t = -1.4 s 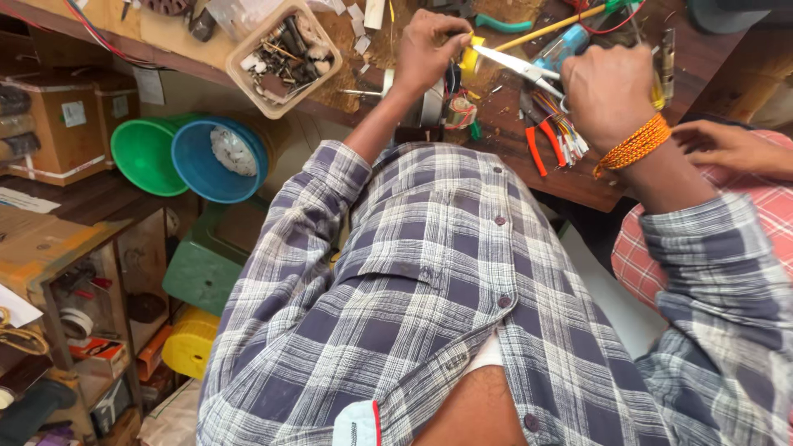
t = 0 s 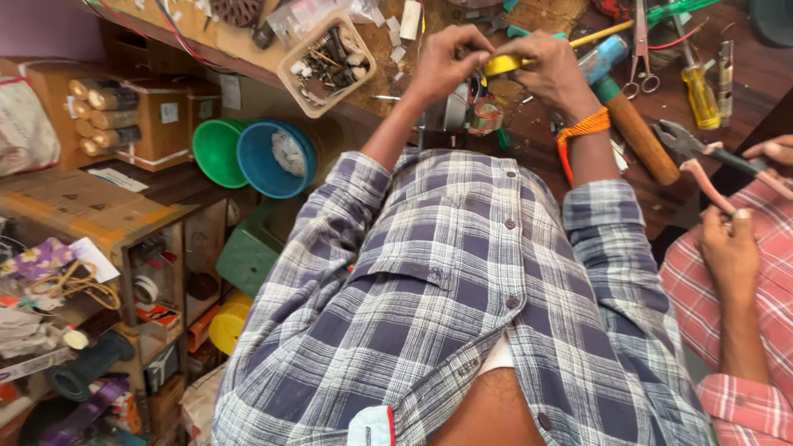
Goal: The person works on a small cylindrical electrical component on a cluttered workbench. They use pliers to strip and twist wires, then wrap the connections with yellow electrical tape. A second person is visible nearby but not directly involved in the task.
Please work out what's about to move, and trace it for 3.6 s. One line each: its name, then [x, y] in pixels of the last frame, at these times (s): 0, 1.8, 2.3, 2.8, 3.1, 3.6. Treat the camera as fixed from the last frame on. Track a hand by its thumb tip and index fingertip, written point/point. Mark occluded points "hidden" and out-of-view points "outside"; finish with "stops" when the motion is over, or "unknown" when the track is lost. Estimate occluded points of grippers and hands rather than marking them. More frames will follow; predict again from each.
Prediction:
yellow electrical tape roll: [501, 66] [560, 19] [560, 19] hidden hidden hidden
small cylindrical motor with wires: [451, 108] [430, 105] [438, 112] [438, 112] [461, 107] [462, 115]
left hand: [488, 59]/[488, 51] [403, 124]/[399, 122] unknown
right hand: [503, 72]/[497, 50] [493, 99]/[489, 100] [521, 126]/[515, 126] [532, 119]/[533, 101] [590, 86]/[577, 96] [506, 104]/[495, 92]

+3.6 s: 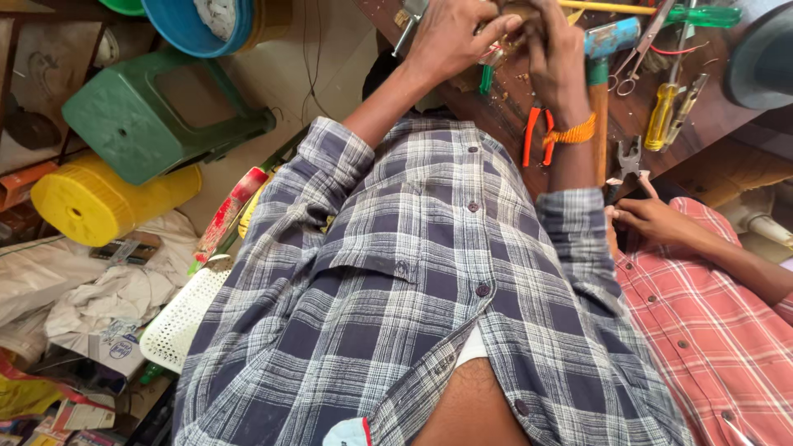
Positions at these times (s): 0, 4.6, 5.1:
small cylindrical motor with wires: [465, 22] outside outside
right hand: [528, 22]/[524, 0] [579, 224]/[588, 204] [582, 223]/[592, 201]

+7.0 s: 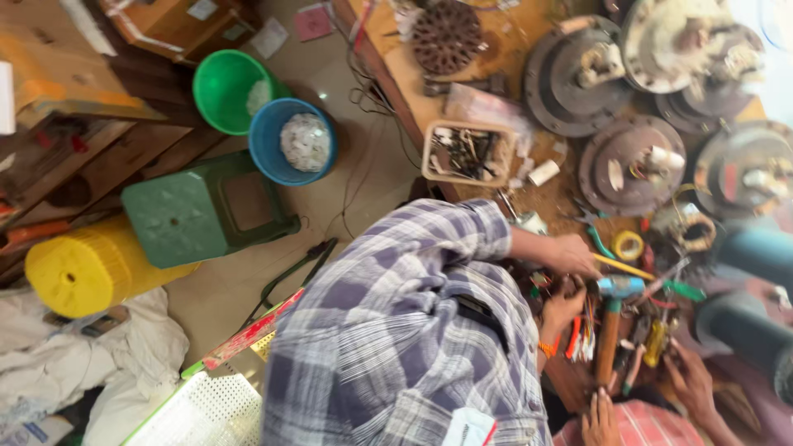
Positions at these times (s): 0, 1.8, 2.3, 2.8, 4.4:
small cylindrical motor with wires: [530, 228] [530, 228] [530, 228] [530, 228] [524, 260]
right hand: [662, 348]/[671, 328] [585, 233]/[599, 224] [570, 215]/[580, 213] [568, 180]/[575, 183] [556, 303]/[558, 301]

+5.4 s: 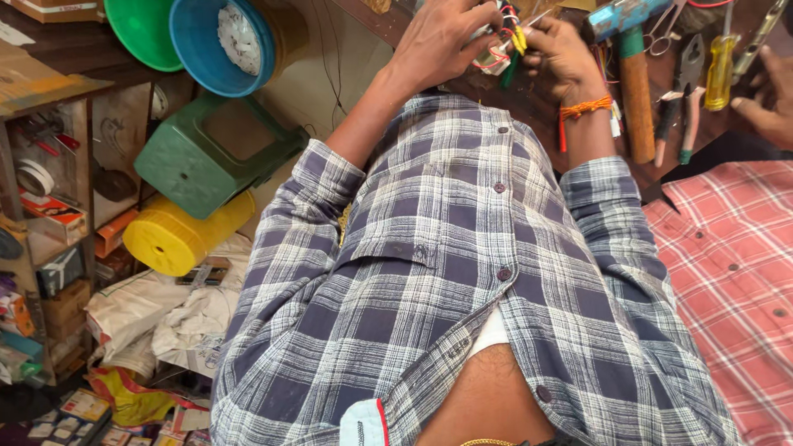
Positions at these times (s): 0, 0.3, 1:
white cable tie: [538, 19] [540, 22] [545, 37]
left hand: [494, 41]/[489, 25] [478, 31]/[474, 24] [464, 60]/[466, 48]
right hand: [524, 27]/[523, 30] [524, 33]/[523, 34] [536, 42]/[533, 42]

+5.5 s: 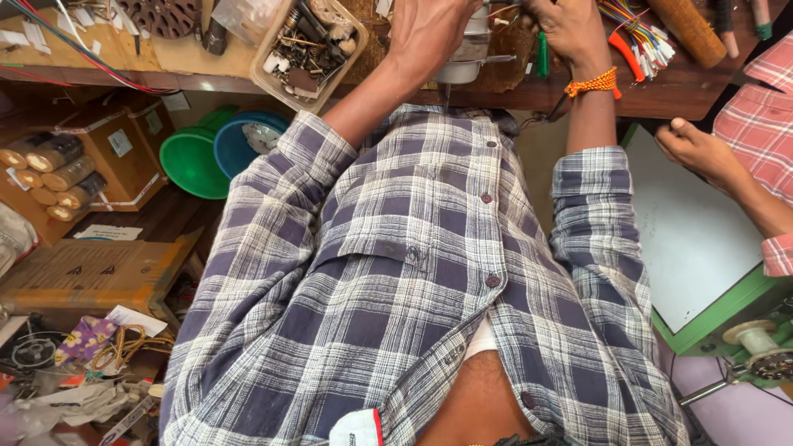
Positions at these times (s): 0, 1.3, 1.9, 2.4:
small cylindrical motor with wires: [463, 52] [460, 34] [469, 44] [465, 38]
left hand: [473, 1]/[464, 2] outside outside outside
right hand: [528, 3]/[530, 0] outside outside outside

